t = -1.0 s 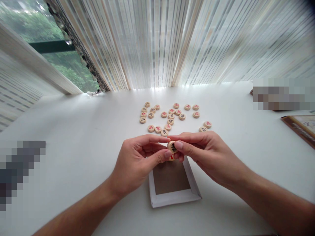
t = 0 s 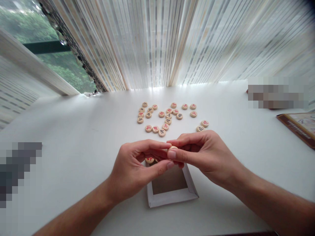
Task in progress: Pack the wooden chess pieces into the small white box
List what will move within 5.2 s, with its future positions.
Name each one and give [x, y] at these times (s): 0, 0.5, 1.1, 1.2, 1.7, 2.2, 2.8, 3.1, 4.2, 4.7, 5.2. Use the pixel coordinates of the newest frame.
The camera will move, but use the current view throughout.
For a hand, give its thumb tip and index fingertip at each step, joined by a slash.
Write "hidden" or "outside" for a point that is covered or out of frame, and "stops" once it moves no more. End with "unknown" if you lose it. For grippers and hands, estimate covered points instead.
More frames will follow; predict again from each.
round wooden chess piece with black character: [173, 151] [169, 151] [169, 145] [168, 144] [167, 145] [167, 145] [168, 144] [168, 143] [167, 146] [173, 152] [169, 148]
left hand: [175, 165]/[176, 151] [172, 162]/[170, 148] [167, 151]/[166, 140] [167, 148]/[166, 138] [172, 158]/[166, 138] [169, 160]/[165, 139] [167, 150]/[167, 138] [167, 151]/[167, 138] [169, 154]/[168, 138] [171, 158]/[176, 147] [171, 155]/[173, 140]
right hand: [165, 165]/[164, 147] [167, 156]/[161, 143] [167, 157]/[168, 139] [167, 159]/[167, 137] [167, 158]/[162, 136] [167, 160]/[165, 139] [168, 158]/[168, 136] [167, 156]/[166, 137] [166, 151]/[166, 157] [163, 165]/[169, 158] [169, 156]/[165, 153]

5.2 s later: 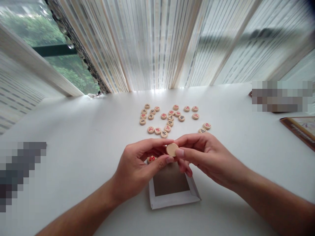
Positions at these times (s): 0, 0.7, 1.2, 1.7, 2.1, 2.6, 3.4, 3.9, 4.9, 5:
round wooden chess piece with black character: [172, 149] [173, 155] [170, 150] [177, 150] [180, 151] [181, 157] stops
round wooden chess piece with red cross-shaped character: [171, 158] [171, 158] [171, 158] [171, 158] [171, 158] [171, 158] [171, 158] [173, 173] [171, 157] [171, 157]
left hand: [174, 157]/[175, 142] [176, 166]/[180, 148] [168, 155]/[170, 150] [165, 153]/[172, 149] [159, 145]/[165, 140] [160, 145]/[165, 141] [168, 162]/[174, 161] [159, 153]/[167, 152] stops
right hand: [172, 158]/[168, 154] [169, 163]/[175, 163] [169, 165]/[163, 148] [175, 160]/[170, 153] [181, 154]/[179, 152] [181, 160]/[179, 157] [180, 162]/[178, 161] [177, 173]/[174, 171] [173, 158]/[175, 159] [174, 160]/[175, 158]

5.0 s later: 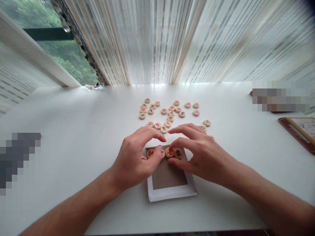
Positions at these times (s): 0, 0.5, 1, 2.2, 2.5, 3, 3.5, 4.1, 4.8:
round wooden chess piece with black character: [182, 114] [182, 114] [182, 114] [183, 115] [185, 115] [167, 136] [165, 136] [166, 138] [164, 133]
left hand: [158, 146]/[166, 145] [143, 125]/[146, 122] [140, 123]/[142, 121] [143, 124]/[144, 122] [149, 126]/[150, 124] [168, 142]/[166, 135] [164, 138]/[168, 135] [165, 140]/[170, 135] [172, 147]/[168, 122]
right hand: [173, 155]/[174, 153] [182, 131]/[181, 133] [183, 123]/[180, 125] [181, 116]/[183, 117] [180, 115]/[180, 114] [167, 141]/[167, 134] [166, 143]/[166, 136] [165, 144]/[166, 136] [168, 133]/[163, 123]

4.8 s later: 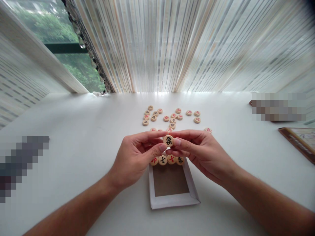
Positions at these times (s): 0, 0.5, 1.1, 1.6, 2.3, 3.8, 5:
round wooden chess piece with black character: [168, 140] [169, 142] [174, 148] [170, 145] [175, 148] [170, 145] [170, 144]
left hand: [175, 154]/[171, 130] [176, 155]/[173, 132] [171, 154]/[175, 143] [171, 155]/[172, 139] [171, 155]/[177, 143] [167, 150]/[172, 141] [169, 150]/[172, 139]
right hand: [171, 141]/[166, 131] [170, 151]/[166, 134] [166, 157]/[170, 148] [170, 146]/[165, 140] [167, 160]/[172, 149] [171, 151]/[170, 141] [169, 155]/[168, 140]

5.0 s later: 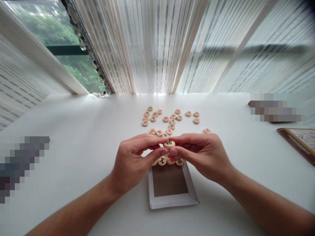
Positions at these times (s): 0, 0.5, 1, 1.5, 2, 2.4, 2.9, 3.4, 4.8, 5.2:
round wooden chess piece with black character: [169, 144] [169, 147] [172, 151] [171, 149] [172, 151] [171, 150] [172, 152] [168, 146] [183, 152] [180, 159]
left hand: [168, 150]/[171, 139] [170, 157]/[172, 140] [174, 158]/[176, 145] [172, 157]/[174, 145] [173, 160]/[176, 147] [173, 159]/[174, 144] [173, 160]/[175, 148] [168, 151]/[167, 145] [160, 146]/[168, 147] [161, 146]/[168, 148]
right hand: [168, 155]/[167, 141] [166, 151]/[171, 162] [171, 143]/[176, 160] [166, 163]/[171, 156] [167, 149]/[175, 161] [167, 153]/[168, 158] [166, 159]/[170, 159] [166, 160]/[161, 144] [184, 156]/[180, 154] [183, 163]/[178, 161]

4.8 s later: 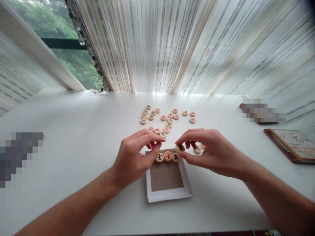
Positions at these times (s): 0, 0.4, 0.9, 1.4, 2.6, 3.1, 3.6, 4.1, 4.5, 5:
round wooden chess piece with black character: [180, 149] [177, 156] stops
left hand: [159, 143]/[166, 144] [159, 143]/[166, 144] [176, 175]/[177, 158] [169, 171]/[172, 161] [161, 153]/[164, 149] [160, 159]/[164, 150] [160, 159]/[163, 150] [160, 162]/[162, 150] [160, 161]/[162, 149] [144, 125]/[144, 130]
right hand: [181, 153]/[178, 151] [180, 160]/[175, 158] [179, 161]/[175, 161] [178, 164]/[175, 162] [171, 158]/[171, 159] [173, 159]/[172, 157] [170, 157]/[172, 159] [180, 158]/[181, 160] [180, 158]/[180, 159] [197, 128]/[201, 134]

